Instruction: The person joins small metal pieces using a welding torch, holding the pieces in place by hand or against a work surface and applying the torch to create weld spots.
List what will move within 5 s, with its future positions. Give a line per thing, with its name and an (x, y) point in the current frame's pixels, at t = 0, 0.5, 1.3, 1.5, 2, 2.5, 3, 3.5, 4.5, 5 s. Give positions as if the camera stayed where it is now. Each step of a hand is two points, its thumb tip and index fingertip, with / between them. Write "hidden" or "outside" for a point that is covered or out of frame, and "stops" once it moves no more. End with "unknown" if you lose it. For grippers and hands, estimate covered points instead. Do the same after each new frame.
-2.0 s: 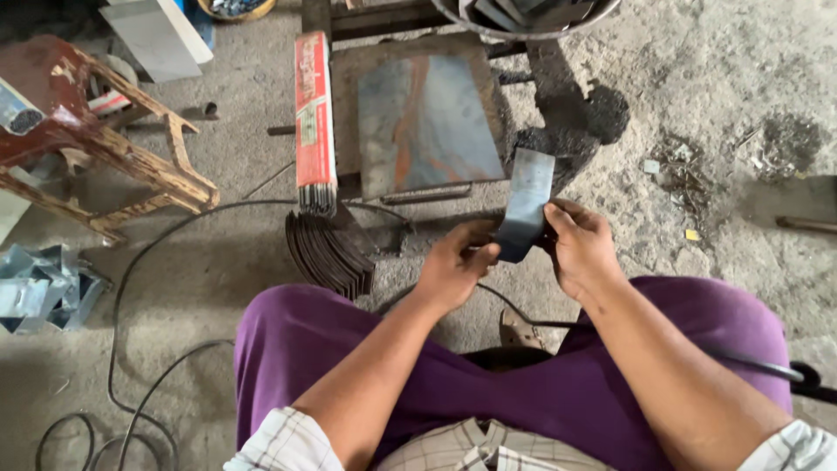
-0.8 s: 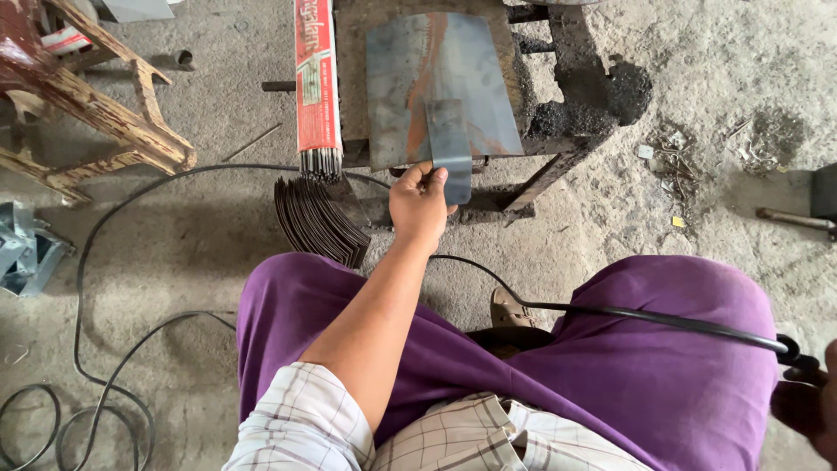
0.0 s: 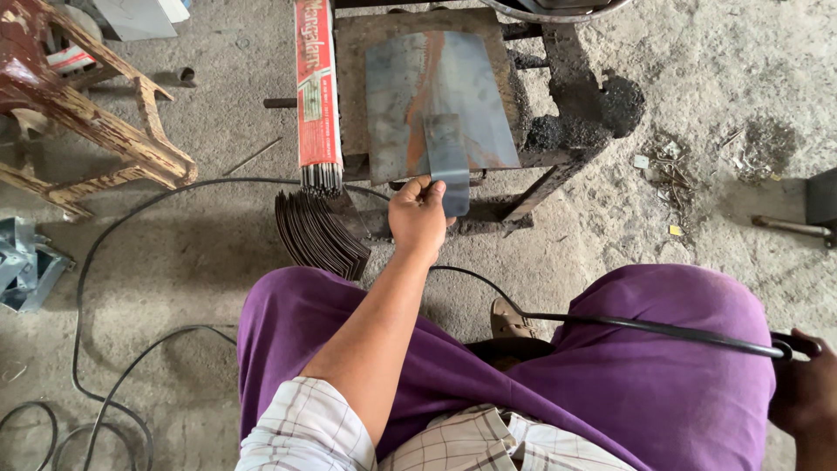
black welding electrode holder with cable: (804, 348) (805, 261) (527, 159) (528, 158) (529, 153) (524, 155) (523, 156) (523, 158) (520, 163) (582, 158)
left hand: (441, 183)/(441, 179) (440, 181)/(438, 176) (437, 186)/(440, 182) (438, 185)/(441, 182) (437, 189)/(438, 188) (432, 200)/(431, 190) (440, 193)/(435, 188) (441, 190)/(432, 189) (441, 187)/(444, 183) (445, 188)/(444, 198)
right hand: (798, 328)/(745, 329) (825, 255)/(784, 241) (489, 197)/(546, 134) (489, 194)/(546, 142) (488, 189)/(512, 143) (487, 186)/(531, 132) (487, 194)/(526, 140) (485, 194)/(537, 137) (485, 200)/(533, 142) (611, 126)/(583, 142)

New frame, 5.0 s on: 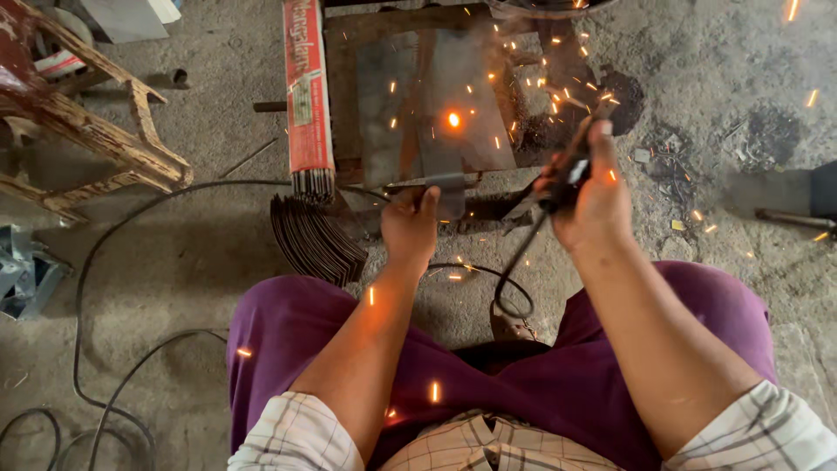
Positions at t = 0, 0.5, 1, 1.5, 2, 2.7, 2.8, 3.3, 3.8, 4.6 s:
black welding electrode holder with cable: (573, 164) (461, 199) (413, 242) (474, 185) (638, 132) (602, 132) (587, 135) (468, 199) (412, 236) (412, 226)
left hand: (435, 191)/(436, 201) (445, 205)/(453, 220) (440, 212)/(440, 224) (427, 202)/(369, 186) (437, 199)/(362, 172) (443, 195)/(376, 170) (446, 191)/(376, 165) (438, 191)/(450, 220) (435, 199)/(454, 209) (439, 219)/(454, 212)
right hand: (605, 125)/(577, 141) (479, 236)/(477, 182) (433, 275)/(422, 237) (488, 222)/(492, 180) (629, 170)/(654, 135) (598, 175)/(622, 137) (584, 183)/(605, 145) (484, 237)/(489, 194) (437, 272)/(427, 235) (432, 263)/(424, 229)

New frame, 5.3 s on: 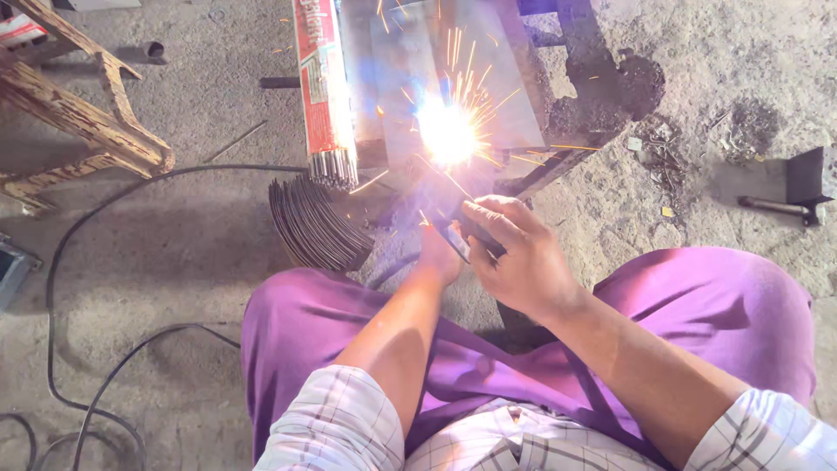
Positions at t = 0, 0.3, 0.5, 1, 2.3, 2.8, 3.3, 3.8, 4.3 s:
black welding electrode holder with cable: (452, 204) (453, 200) (451, 195) (453, 196) (532, 163) (544, 185) (542, 185) (544, 183) (533, 183)
left hand: (441, 199)/(460, 199) (438, 201)/(471, 200) (441, 196)/(464, 193) (448, 198)/(467, 201) (440, 195)/(467, 197) (449, 203)/(442, 217) (461, 208)/(447, 222) (454, 211)/(441, 229) (464, 228)/(447, 237)
right hand: (475, 239)/(468, 205) (476, 236)/(470, 202) (478, 237)/(473, 201) (479, 237)/(474, 200) (533, 188)/(547, 145) (526, 209)/(557, 172) (523, 211)/(553, 167) (520, 216)/(548, 164) (512, 216)/(540, 167)

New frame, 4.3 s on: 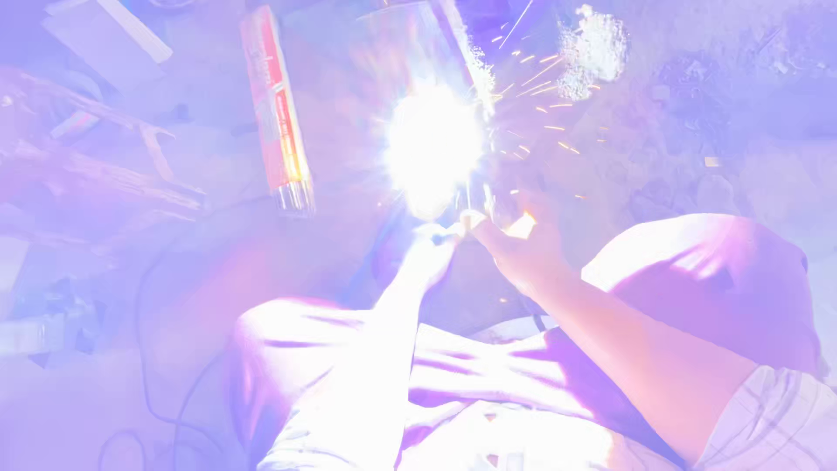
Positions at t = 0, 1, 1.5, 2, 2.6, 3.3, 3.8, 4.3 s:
black welding electrode holder with cable: (489, 178) (485, 175) (484, 178) (486, 178) (487, 180) (416, 172) (380, 165) (382, 162)
left hand: (457, 224)/(445, 235) (478, 269)/(462, 269) (482, 267)/(465, 269) (478, 266)/(466, 270) (478, 264)/(464, 265) (483, 271)/(472, 269) (491, 277)/(482, 258) (491, 268)/(486, 253)
right hand: (468, 218)/(498, 158) (459, 216)/(498, 155) (459, 217)/(492, 153) (463, 215)/(492, 156) (461, 221)/(495, 154) (434, 195)/(430, 140) (403, 200)/(400, 170) (407, 196)/(402, 167)

